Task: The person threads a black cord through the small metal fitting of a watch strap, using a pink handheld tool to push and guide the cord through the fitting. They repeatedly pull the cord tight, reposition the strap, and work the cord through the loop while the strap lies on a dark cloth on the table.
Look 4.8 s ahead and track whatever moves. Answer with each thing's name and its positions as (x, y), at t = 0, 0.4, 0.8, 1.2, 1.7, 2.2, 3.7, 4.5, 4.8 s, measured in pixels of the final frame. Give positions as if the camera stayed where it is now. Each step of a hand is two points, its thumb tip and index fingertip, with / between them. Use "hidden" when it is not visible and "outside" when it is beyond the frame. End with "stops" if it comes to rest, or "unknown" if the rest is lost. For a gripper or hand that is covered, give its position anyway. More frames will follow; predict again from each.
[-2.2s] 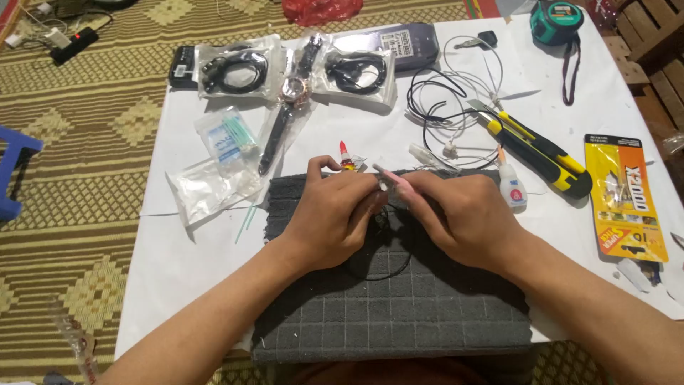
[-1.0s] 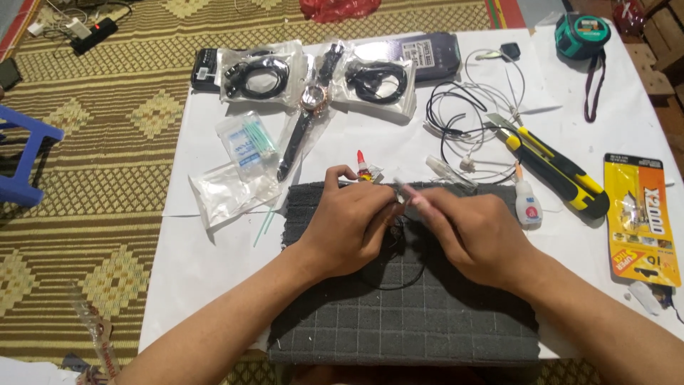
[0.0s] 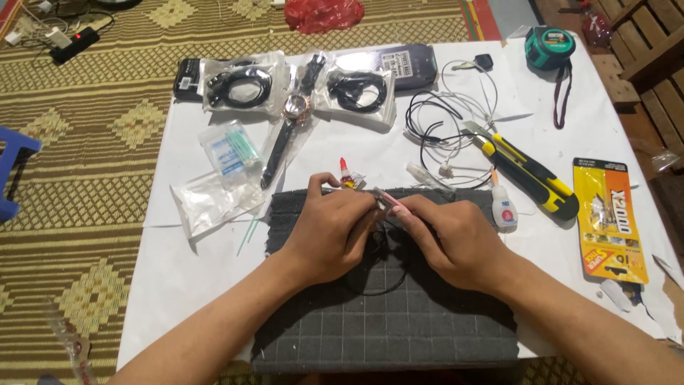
small pink craft knife: (398, 206) (398, 205) (394, 205) (394, 209) (395, 210) (394, 213) (398, 209) (396, 189) (396, 185)
left hand: (376, 211)/(373, 223) (378, 212)/(374, 220) (379, 212)/(376, 219) (376, 212)/(376, 221) (377, 212)/(374, 222) (374, 216)/(373, 223) (373, 216)/(374, 222) (359, 190)/(362, 199) (368, 202)/(366, 206)
right hand: (401, 212)/(389, 210) (402, 212)/(386, 209) (398, 211)/(383, 207) (399, 214)/(386, 212) (400, 218)/(382, 210) (402, 219)/(385, 216) (401, 216)/(385, 207) (398, 199)/(395, 197) (399, 193)/(393, 196)

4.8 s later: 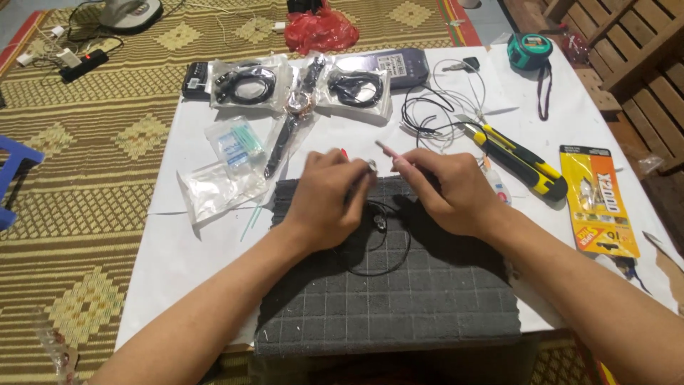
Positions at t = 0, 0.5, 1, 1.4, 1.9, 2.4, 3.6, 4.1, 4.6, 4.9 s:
small pink craft knife: (399, 158) (395, 172) (400, 172) (400, 172) (399, 163) (389, 166) stops
right hand: (402, 164)/(396, 171) (396, 175)/(393, 181) (400, 173)/(399, 180) (400, 174)/(399, 183) (405, 165)/(397, 176) (397, 170)/(390, 177) (394, 172)/(387, 178) stops

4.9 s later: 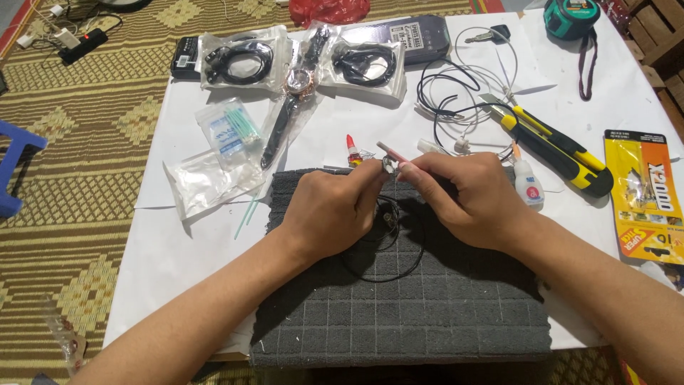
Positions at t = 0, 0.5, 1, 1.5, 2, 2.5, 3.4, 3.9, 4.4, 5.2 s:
small pink craft knife: (404, 161) (402, 163) (401, 168) (395, 174) (395, 175) (396, 170) (396, 172) (414, 171) (417, 176) (420, 168)
left hand: (378, 175)/(384, 175) (376, 175)/(379, 179) (375, 179)/(377, 182) (375, 173)/(372, 181) (381, 179)/(375, 182) (378, 177)/(372, 189) (379, 179)/(371, 189) (363, 167)/(360, 174) (364, 170)/(365, 165) (370, 175)/(371, 172)
right hand: (409, 167)/(400, 178) (407, 174)/(394, 171) (407, 178)/(390, 170) (402, 182)/(389, 183) (401, 181)/(391, 186) (402, 176)/(394, 181) (400, 180)/(392, 184) (411, 165)/(407, 173) (412, 176)/(408, 178) (417, 171)/(410, 170)

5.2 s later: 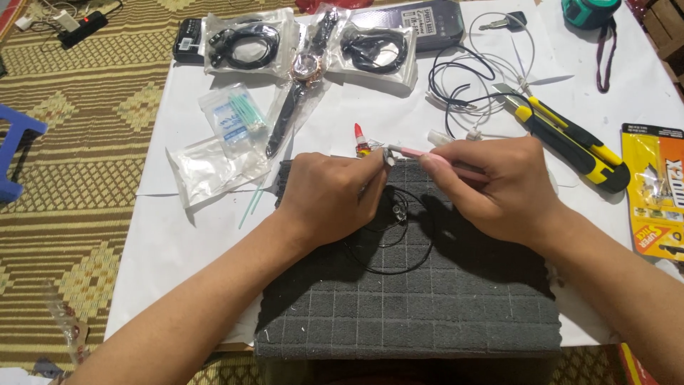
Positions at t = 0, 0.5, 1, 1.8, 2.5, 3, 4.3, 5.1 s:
small pink craft knife: (432, 159) (431, 166) (428, 166) (431, 169) (458, 150) (434, 217) (439, 231) (439, 231)
left hand: (379, 166)/(380, 162) (377, 162)/(378, 155) (377, 161)/(376, 155) (376, 159)/(371, 158) (370, 154)/(366, 160) (374, 155)/(366, 163) (379, 161)/(396, 144) (410, 167)/(392, 155)
right hand: (429, 162)/(421, 161) (428, 169)/(424, 169) (426, 170)/(426, 177) (424, 172)/(426, 182) (446, 141)/(459, 128) (424, 226)/(404, 207) (432, 168)/(432, 164) (416, 182)/(414, 166)

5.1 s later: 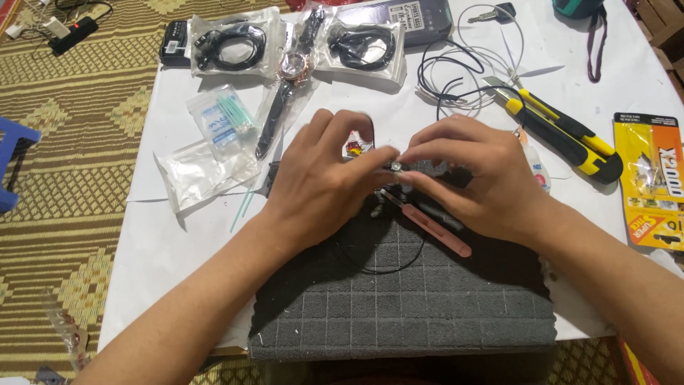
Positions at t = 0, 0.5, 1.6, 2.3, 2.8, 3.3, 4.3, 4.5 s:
small pink craft knife: (432, 227) (432, 227) (443, 158) (442, 162) (445, 154) (445, 163) (443, 157) (439, 159)
left hand: (400, 165)/(383, 153) (400, 166)/(393, 129) (381, 163)/(376, 165) (385, 171)/(387, 162) (388, 168)/(385, 157) (388, 181)/(391, 163) (380, 162)/(377, 161) (381, 165)/(379, 161)
right hand: (407, 179)/(405, 164) (415, 177)/(413, 165) (433, 157)/(429, 149) (432, 158)/(432, 170) (432, 156)/(436, 149) (426, 166)/(431, 159) (422, 160)/(431, 152) (417, 162)/(427, 153)

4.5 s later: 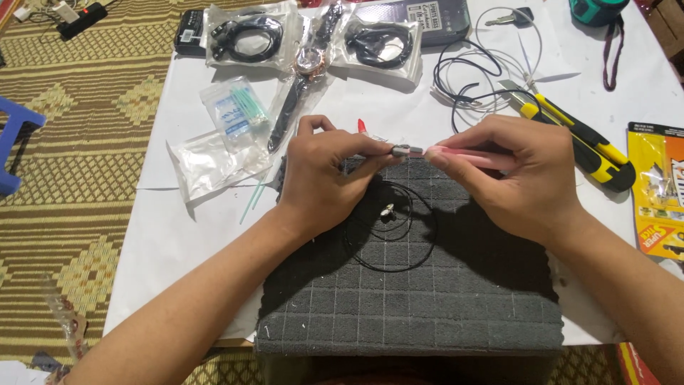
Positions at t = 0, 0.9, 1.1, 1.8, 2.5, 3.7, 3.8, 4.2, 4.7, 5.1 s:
small pink craft knife: (456, 156) (458, 152) (459, 152) (461, 137) (455, 145) (442, 155) (435, 158) (436, 155) (432, 157) (426, 170)
left hand: (396, 160)/(394, 156) (395, 159)/(392, 161) (396, 158)/(393, 160) (393, 146)/(393, 150) (415, 191)/(426, 167) (390, 163)/(404, 153) (390, 163)/(403, 152) (393, 164)/(404, 150) (393, 176)/(399, 146) (392, 181)/(404, 148)
right hand: (433, 159)/(444, 151) (438, 152)/(444, 145) (438, 152)/(446, 147) (463, 127)/(457, 143) (436, 158)/(428, 155) (431, 160)/(434, 166) (428, 165)/(432, 169) (428, 161)/(433, 170) (425, 163)/(425, 166) (420, 170)/(419, 177)

